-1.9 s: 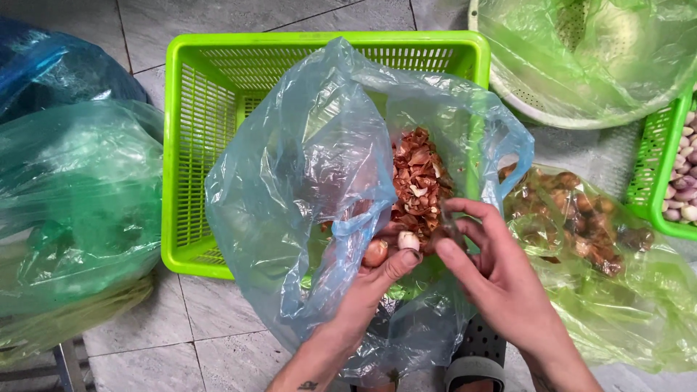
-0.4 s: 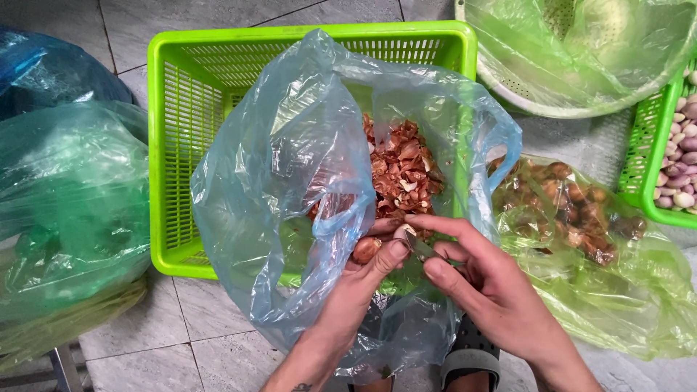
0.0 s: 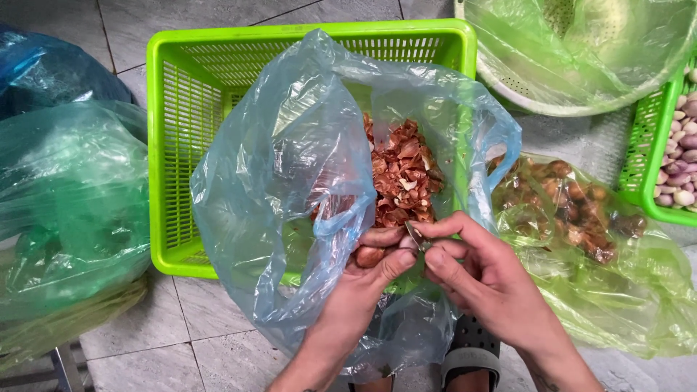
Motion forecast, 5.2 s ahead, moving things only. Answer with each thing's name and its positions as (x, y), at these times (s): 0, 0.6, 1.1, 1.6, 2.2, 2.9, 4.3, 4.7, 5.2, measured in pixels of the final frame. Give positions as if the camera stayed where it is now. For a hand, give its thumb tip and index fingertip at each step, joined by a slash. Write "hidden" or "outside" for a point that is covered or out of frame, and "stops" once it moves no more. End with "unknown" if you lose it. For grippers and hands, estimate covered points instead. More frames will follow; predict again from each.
small knife with wooden handle: (419, 241) (421, 251) (432, 240) (428, 243) (431, 243) (445, 235) (426, 244) (424, 242) (428, 231)
pale peeled shallot: (408, 244) (398, 229) (403, 228) (400, 228) (405, 231) (400, 226) (402, 230) (402, 232) (406, 235)
round shallot: (368, 256) (366, 244) (374, 249) (369, 241) (372, 244) (367, 238) (368, 243) stops
left hand: (405, 258)/(398, 235) (396, 243)/(388, 210) (399, 248)/(402, 215) (398, 245)/(394, 210) (401, 246)/(401, 213) (402, 241)/(394, 204) (403, 245)/(393, 210) (401, 247)/(391, 212) (400, 252)/(396, 218)
right hand: (431, 257)/(413, 239) (432, 265)/(408, 215) (443, 251)/(418, 221) (440, 259)/(420, 207) (441, 259)/(416, 218) (450, 241)/(427, 205) (436, 259)/(412, 220) (435, 257)/(414, 230) (438, 245)/(414, 211)

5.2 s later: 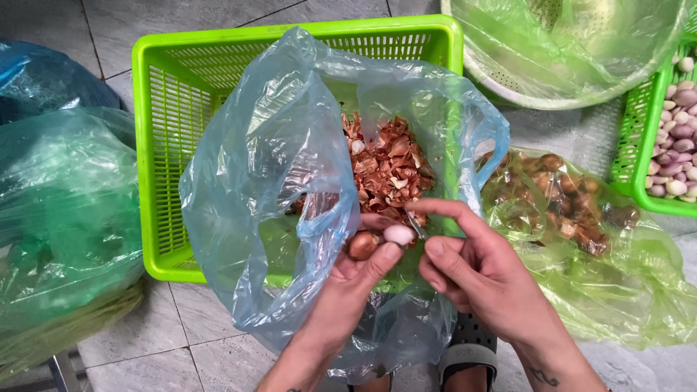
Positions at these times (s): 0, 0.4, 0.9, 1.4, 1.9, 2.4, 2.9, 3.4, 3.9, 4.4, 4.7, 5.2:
small knife with wooden handle: (419, 230) (425, 226) (430, 229) (500, 229) (568, 224) (429, 231) (410, 250) (401, 247) (399, 251) (401, 249) (407, 246) (409, 244)
pale peeled shallot: (399, 234) (376, 220) (380, 221) (461, 217) hidden hidden hidden hidden hidden hidden hidden hidden
round shallot: (363, 245) (350, 245) (351, 243) (381, 241) (309, 239) (375, 227) (388, 228) (388, 233) (390, 237) (379, 240) stops
left hand: (393, 252)/(389, 218) (377, 236)/(363, 208) (376, 237)/(370, 213) (404, 250)/(406, 209) (307, 216)/(340, 238) (375, 240)/(363, 210) (385, 242)/(382, 214) (384, 249)/(376, 221) (382, 254)/(380, 224) (372, 252)/(377, 225) (370, 254)/(373, 225) (390, 265)/(396, 243)
right hand: (429, 244)/(405, 210) (428, 241)/(416, 214) (432, 242)/(430, 172) (470, 224)/(455, 211) (633, 173)/(607, 162) (418, 248)/(392, 228) (420, 268)/(399, 207) (410, 262)/(389, 222) (407, 267)/(393, 237) (406, 266)/(388, 236) (423, 256)/(390, 231) (422, 256)/(392, 234)

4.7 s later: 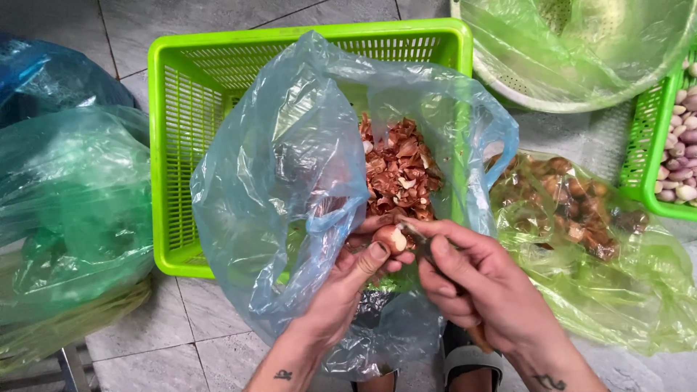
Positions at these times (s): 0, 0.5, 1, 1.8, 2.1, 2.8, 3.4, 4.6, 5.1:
small knife with wooden handle: (420, 242) (423, 239) (426, 231) (428, 245) (432, 245) (449, 231) (429, 248) (424, 246) (468, 218)
round shallot: (390, 241) (391, 235) (384, 222) (395, 223) (399, 226) (404, 234) (400, 226) stops
left hand: (383, 250)/(385, 221) (402, 261)/(408, 239) (389, 242)/(394, 207) (386, 233)/(391, 206) (393, 241)/(398, 215) (390, 237)/(399, 214) (400, 244)/(393, 210) (403, 246)/(409, 222) (399, 240)/(394, 209)
right hand: (436, 251)/(403, 227) (435, 252)/(405, 229) (437, 247)/(423, 189) (424, 260)/(416, 192) (425, 263)/(406, 205) (454, 232)/(422, 191) (437, 263)/(419, 197) (436, 259)/(406, 215) (472, 220)/(452, 177)

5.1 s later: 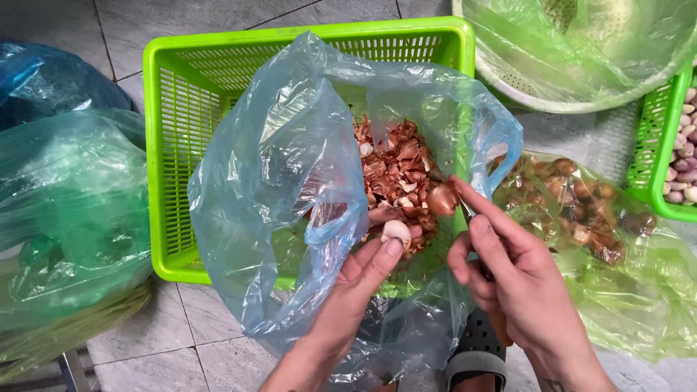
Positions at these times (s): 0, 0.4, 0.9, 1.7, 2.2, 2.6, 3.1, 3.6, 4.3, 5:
small knife with wooden handle: (470, 223) (431, 263) (432, 249) (431, 250) (433, 236) (436, 242) (433, 242) (434, 236) (462, 250) (483, 253)
round shallot: (396, 234) (395, 227) (405, 235) (401, 237) (395, 230) (395, 229) (395, 228) (392, 228) (413, 250) (431, 256)
left hand: (400, 246)/(394, 214) (389, 242)/(390, 209) (402, 252)/(402, 217) (395, 254)/(390, 218) (389, 249)/(402, 234) (391, 247)/(402, 223) (392, 246)/(403, 226) (388, 245)/(401, 225) (417, 266)/(404, 232) (425, 259)/(423, 246)
right hand: (474, 225)/(453, 180) (436, 279)/(417, 211) (445, 263)/(414, 220) (442, 267)/(417, 230) (440, 248)/(432, 225) (443, 259)/(422, 201) (441, 261)/(423, 227) (443, 254)/(424, 196) (434, 265)/(416, 230) (438, 274)/(442, 227)

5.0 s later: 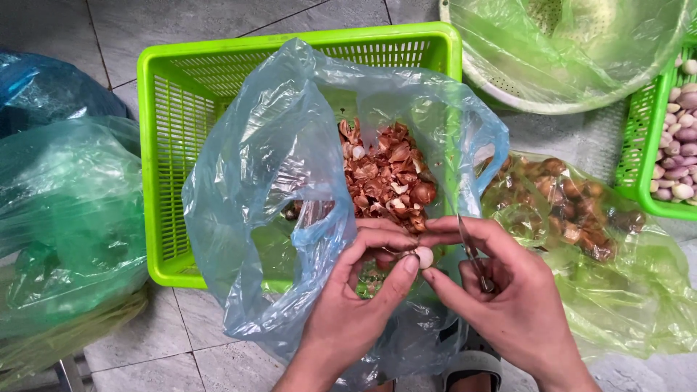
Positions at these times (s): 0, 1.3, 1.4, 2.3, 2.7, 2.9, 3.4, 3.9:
small knife with wooden handle: (472, 253) (496, 255) (509, 246) (505, 256) (562, 277) (611, 296) (455, 236) (410, 271)
round shallot: (420, 257) (431, 261) (444, 251) hidden hidden hidden hidden hidden
brown shallot: hidden hidden hidden hidden (517, 275) (534, 291) (389, 244) (378, 219)
left hand: (414, 260)/(412, 247) (383, 238)/(392, 241) (374, 238)/(388, 249) (372, 243)/(382, 237) (385, 245)/(397, 238) (410, 264)/(416, 247) (379, 248)/(385, 225) (363, 236)/(383, 246)
right hand: (428, 274)/(432, 228) (440, 274)/(449, 225) (456, 267)/(464, 221) (506, 271)/(504, 248) (513, 284)/(516, 267) (535, 308)/(543, 285) (395, 259)/(397, 234) (372, 298)/(375, 226)

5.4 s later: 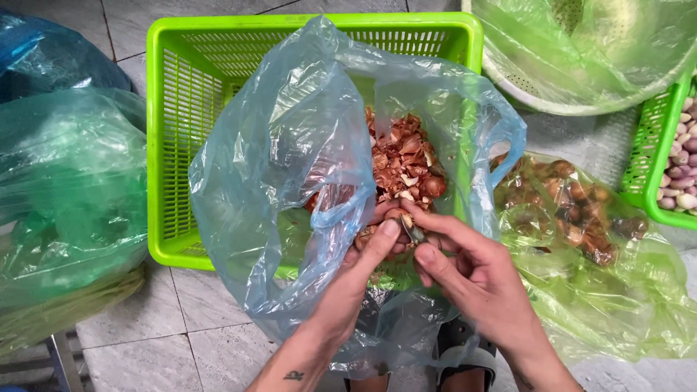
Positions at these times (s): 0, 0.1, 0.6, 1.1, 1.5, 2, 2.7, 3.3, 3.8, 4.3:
small knife with wooden handle: (416, 235) (415, 224) (435, 216) (428, 242) (423, 243) (420, 245) (422, 246) (425, 246) (422, 244) (420, 238)
left hand: (393, 229)/(397, 203) (402, 241)/(406, 209) (390, 227)/(393, 199) (389, 228)/(388, 194) (376, 223)/(394, 208) (380, 221)/(388, 201) (382, 223)/(390, 205) (390, 232)/(396, 211) stops
right hand: (419, 255)/(407, 210) (423, 247)/(411, 218) (438, 227)/(426, 193) (428, 259)/(414, 195) (423, 264)/(406, 210) (421, 265)/(405, 215) (423, 265)/(406, 216) (429, 263)/(409, 216) (429, 262)/(409, 225) (429, 253)/(409, 223)

